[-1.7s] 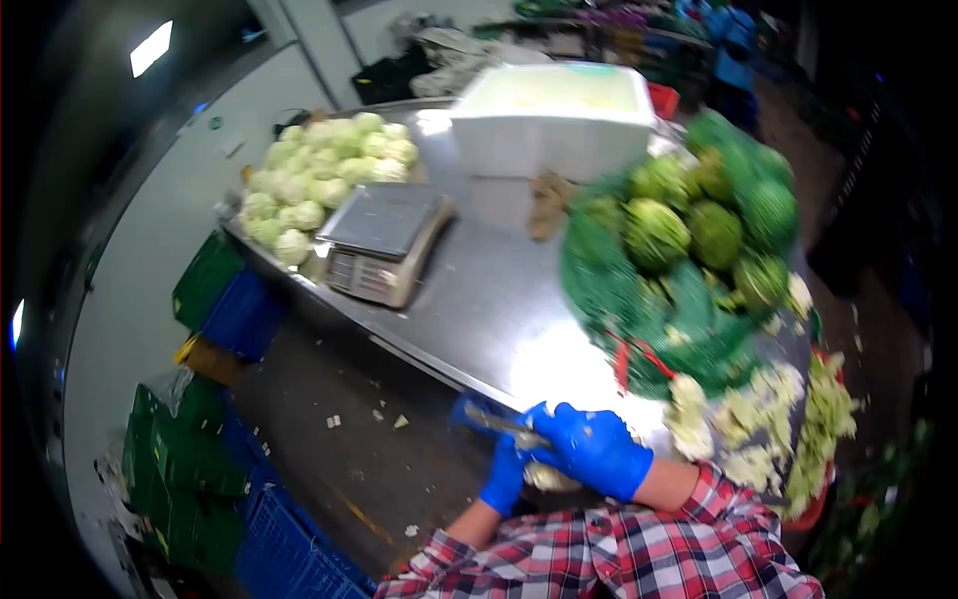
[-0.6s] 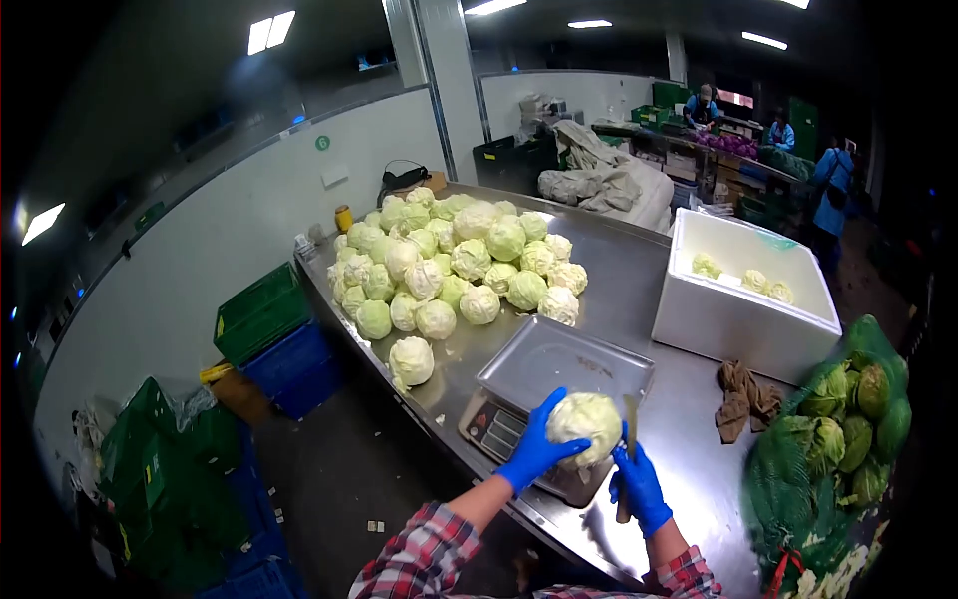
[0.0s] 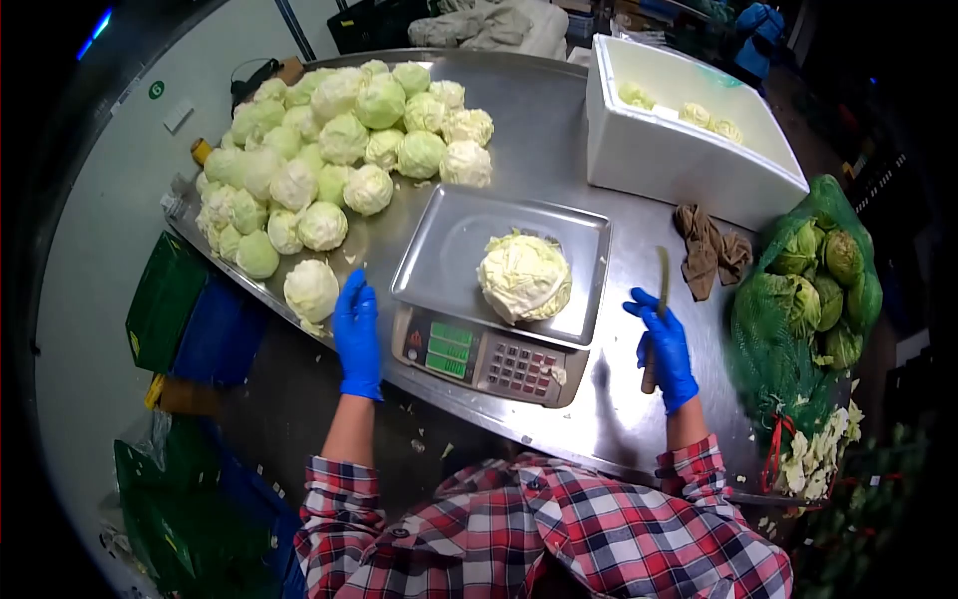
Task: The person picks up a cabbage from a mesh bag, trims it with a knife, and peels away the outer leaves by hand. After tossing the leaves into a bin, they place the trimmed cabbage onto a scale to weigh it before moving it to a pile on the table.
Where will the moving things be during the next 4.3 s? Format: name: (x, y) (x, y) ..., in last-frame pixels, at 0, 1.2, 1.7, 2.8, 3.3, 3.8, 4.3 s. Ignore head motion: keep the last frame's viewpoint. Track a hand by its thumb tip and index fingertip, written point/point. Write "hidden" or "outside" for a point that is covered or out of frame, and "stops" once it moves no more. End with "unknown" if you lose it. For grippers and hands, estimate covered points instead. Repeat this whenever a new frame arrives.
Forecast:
pale trimmed cabbage: (524, 277) (249, 150) (205, 132) hidden hidden hidden hidden
knife with wooden handle: (659, 314) (299, 162) (353, 167) (592, 529) outside (771, 583) (831, 519)
left hand: (371, 293)/(364, 271) (225, 159)/(254, 148) (194, 148)/(205, 138) (542, 444)/(588, 434) (702, 485)/(724, 474) (780, 484)/(815, 453) (812, 474)/(840, 441)
right hand: (645, 309)/(636, 294) (282, 182)/(298, 166) (337, 179)/(349, 182) (576, 530)/(583, 508) outside (773, 577)/(771, 566) (833, 516)/(831, 506)

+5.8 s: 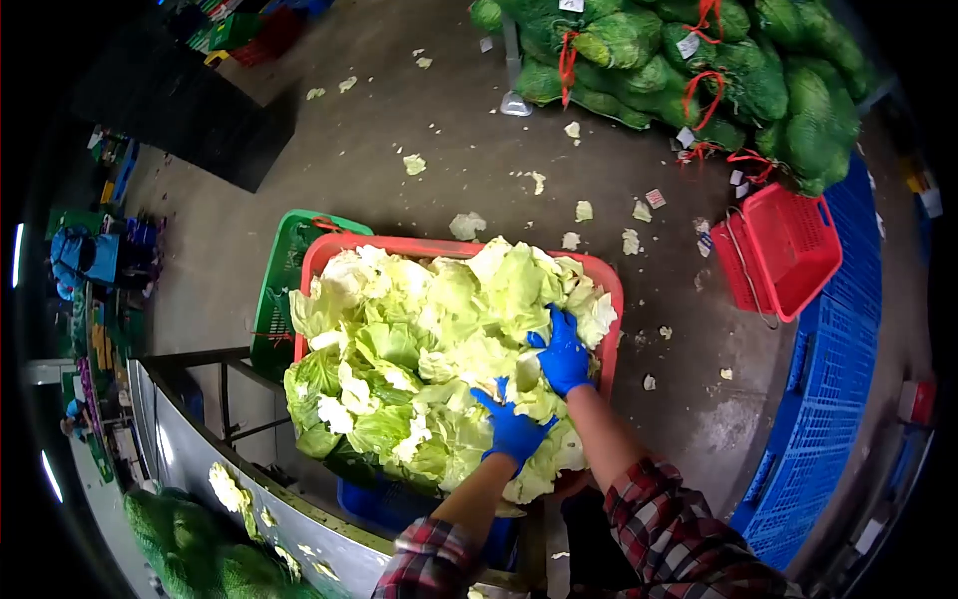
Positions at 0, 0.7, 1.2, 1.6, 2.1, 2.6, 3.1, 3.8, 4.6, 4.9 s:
bunch of pale cabbage leaf scraps: (501, 374) (456, 453) stops
left hand: (558, 425)/(532, 393) outside outside outside outside outside outside outside outside outside
right hand: (531, 337)/(553, 307) (574, 330)/(561, 290) (364, 532)/(326, 504) outside outside outside outside outside outside outside

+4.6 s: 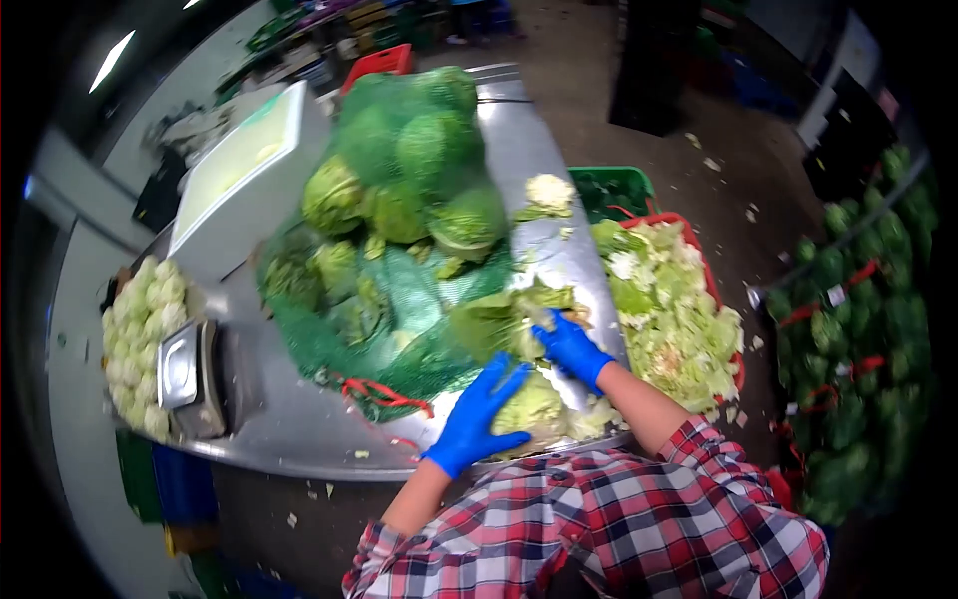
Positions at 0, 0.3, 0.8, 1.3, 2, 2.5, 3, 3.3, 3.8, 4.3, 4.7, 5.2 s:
knife with wooden handle: (542, 320) (536, 360) (539, 378) (554, 336) (568, 341) (591, 338) (591, 344) (585, 356) (588, 320) (595, 329) (601, 368) (613, 344)
green cabbage with browned stem end: (519, 404) (491, 396) (503, 386) (518, 378) (528, 379) (566, 359) (529, 388) (527, 385) (543, 382) (568, 349) (576, 350) (520, 372)
left hand: (528, 435)/(524, 373) (496, 418)/(451, 370) (511, 402)/(456, 364) (528, 394)/(474, 364) (525, 397)/(475, 345) (578, 391)/(524, 329) (536, 406)/(475, 362) (538, 399)/(474, 355) (542, 389)/(495, 357) (562, 393)/(521, 320) (581, 392)/(536, 330) (501, 409)/(467, 356)
right hand: (537, 327)/(544, 316) (523, 392)/(531, 336) (542, 389)/(545, 341) (551, 338)/(555, 332) (564, 365)/(558, 341) (591, 351)/(593, 333) (579, 352)/(585, 334) (566, 368)/(581, 317) (594, 345)/(588, 334) (597, 347)/(598, 318) (601, 379)/(611, 346) (599, 357)/(608, 351)

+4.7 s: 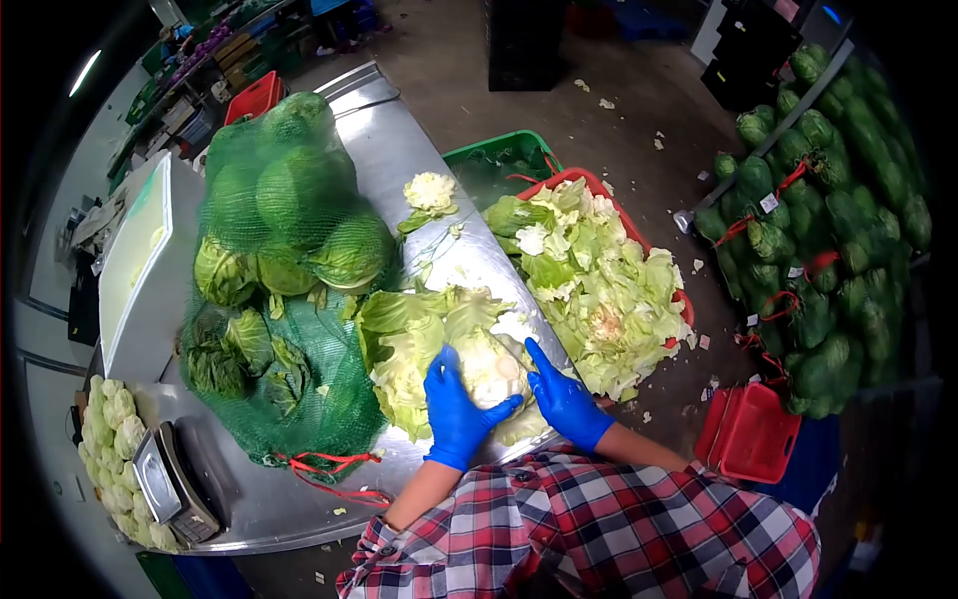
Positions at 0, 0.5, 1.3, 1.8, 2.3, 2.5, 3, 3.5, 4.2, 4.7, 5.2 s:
knife with wooden handle: (528, 370) (537, 337) (510, 335) (487, 352) (477, 403) (501, 345) (469, 360) (482, 371) (499, 386) (532, 319) (519, 325)
green cabbage with browned stem end: (488, 373) (442, 402) (477, 387) (455, 413) (451, 415) (458, 410) (477, 398) (468, 403) (459, 400) (443, 394) (474, 362)
left hand: (515, 400)/(448, 352) (443, 439)/(392, 396) (508, 414)/(416, 374) (464, 444)/(395, 390) (477, 438)/(407, 403) (474, 434)/(408, 401) (497, 432)/(438, 373) (503, 422)/(430, 383) (494, 425)/(430, 376) (417, 401)/(408, 387) (471, 377)/(437, 332)
right hand: (532, 381)/(533, 344) (525, 355)/(535, 344) (509, 355)/(506, 330) (483, 370)/(483, 367) (476, 424)/(461, 375) (496, 367)/(497, 358) (473, 378)/(460, 349) (484, 360)/(487, 302) (496, 421)/(492, 367) (517, 345)/(516, 305) (516, 361)/(513, 323)

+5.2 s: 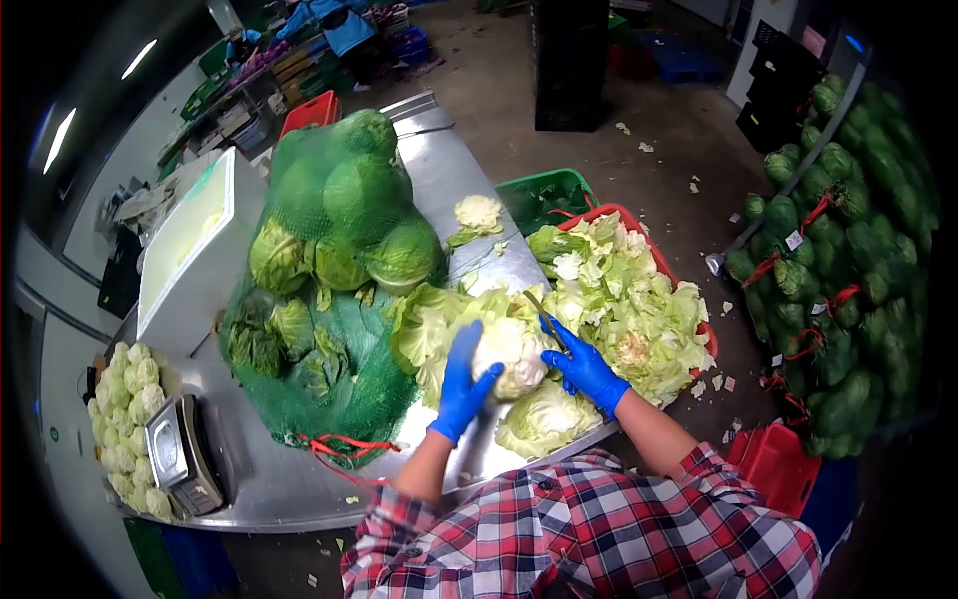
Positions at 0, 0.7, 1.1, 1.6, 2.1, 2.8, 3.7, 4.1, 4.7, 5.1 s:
knife with wooden handle: (551, 328) (569, 319) (583, 319) (525, 349) (507, 361) (505, 371) (500, 336) (544, 327) (509, 358) (469, 378)
green cabbage with browned stem end: (507, 358) (524, 372) (499, 390) (510, 406) (481, 397) (469, 390) (487, 370) (478, 412) (492, 409) (494, 416)
left hand: (503, 372)/(476, 328) (542, 408)/(488, 350) (515, 414)/(460, 375) (520, 443)/(468, 382) (495, 423)/(451, 366) (455, 410)/(470, 426) (508, 374)/(452, 343) (480, 447)/(443, 383) (508, 439)/(450, 386) (511, 435)/(458, 383)
right hand: (546, 359)/(546, 327) (567, 324)/(565, 319) (579, 326)/(581, 310) (520, 359)/(525, 356) (501, 400)/(504, 358) (514, 392)/(501, 352) (510, 341)/(512, 328) (546, 331)/(544, 342) (503, 363)/(508, 359) (478, 412)/(465, 362)

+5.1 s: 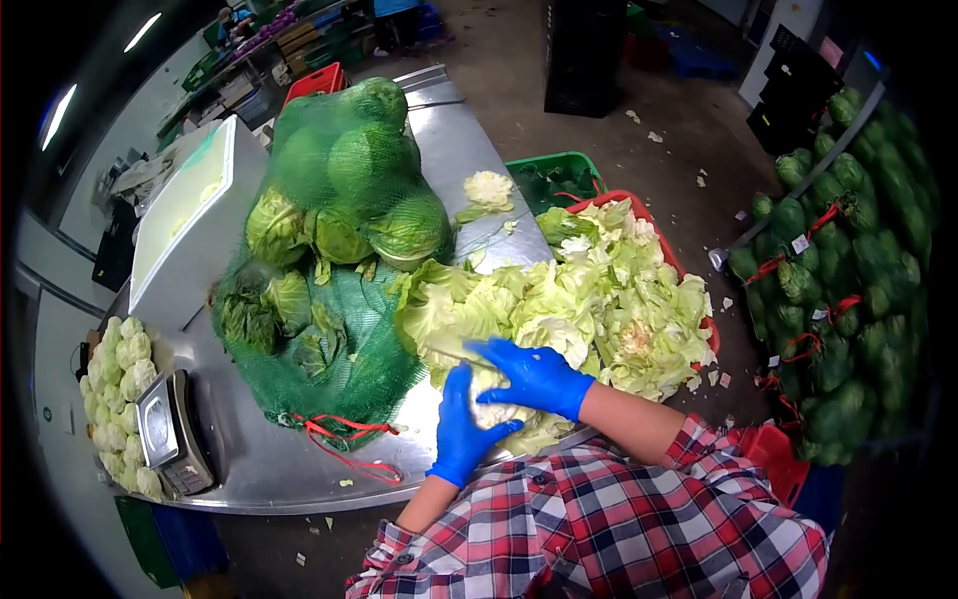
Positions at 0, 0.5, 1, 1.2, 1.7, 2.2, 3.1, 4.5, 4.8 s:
knife with wooden handle: (476, 361) (530, 350) (513, 364) (532, 325) (581, 288) (465, 350) (517, 366) (502, 376) (516, 345)
green cabbage with browned stem end: (500, 401) (476, 381) (474, 390) (476, 389) (435, 419) (431, 411) (481, 382) (468, 392) (471, 396)
bunch of green outer cabbage leaves: (491, 314) (491, 314) (491, 314) (491, 314) (498, 327) (628, 300) stops
left hand: (516, 422)/(463, 366) (451, 388)/(450, 368) (435, 388)/(466, 373) (437, 394)/(459, 375) (409, 401)/(432, 373) (366, 416)/(407, 386) (497, 392)/(430, 337) (496, 409)/(421, 363) (501, 417)/(425, 371)
right hand: (485, 397)/(473, 344) (506, 380)/(516, 315) (503, 387)/(500, 347) (524, 356)/(522, 338) (563, 321)/(569, 279) (462, 365)/(439, 364) (531, 385)/(527, 377) (505, 386)/(503, 361) (519, 352)/(515, 364)

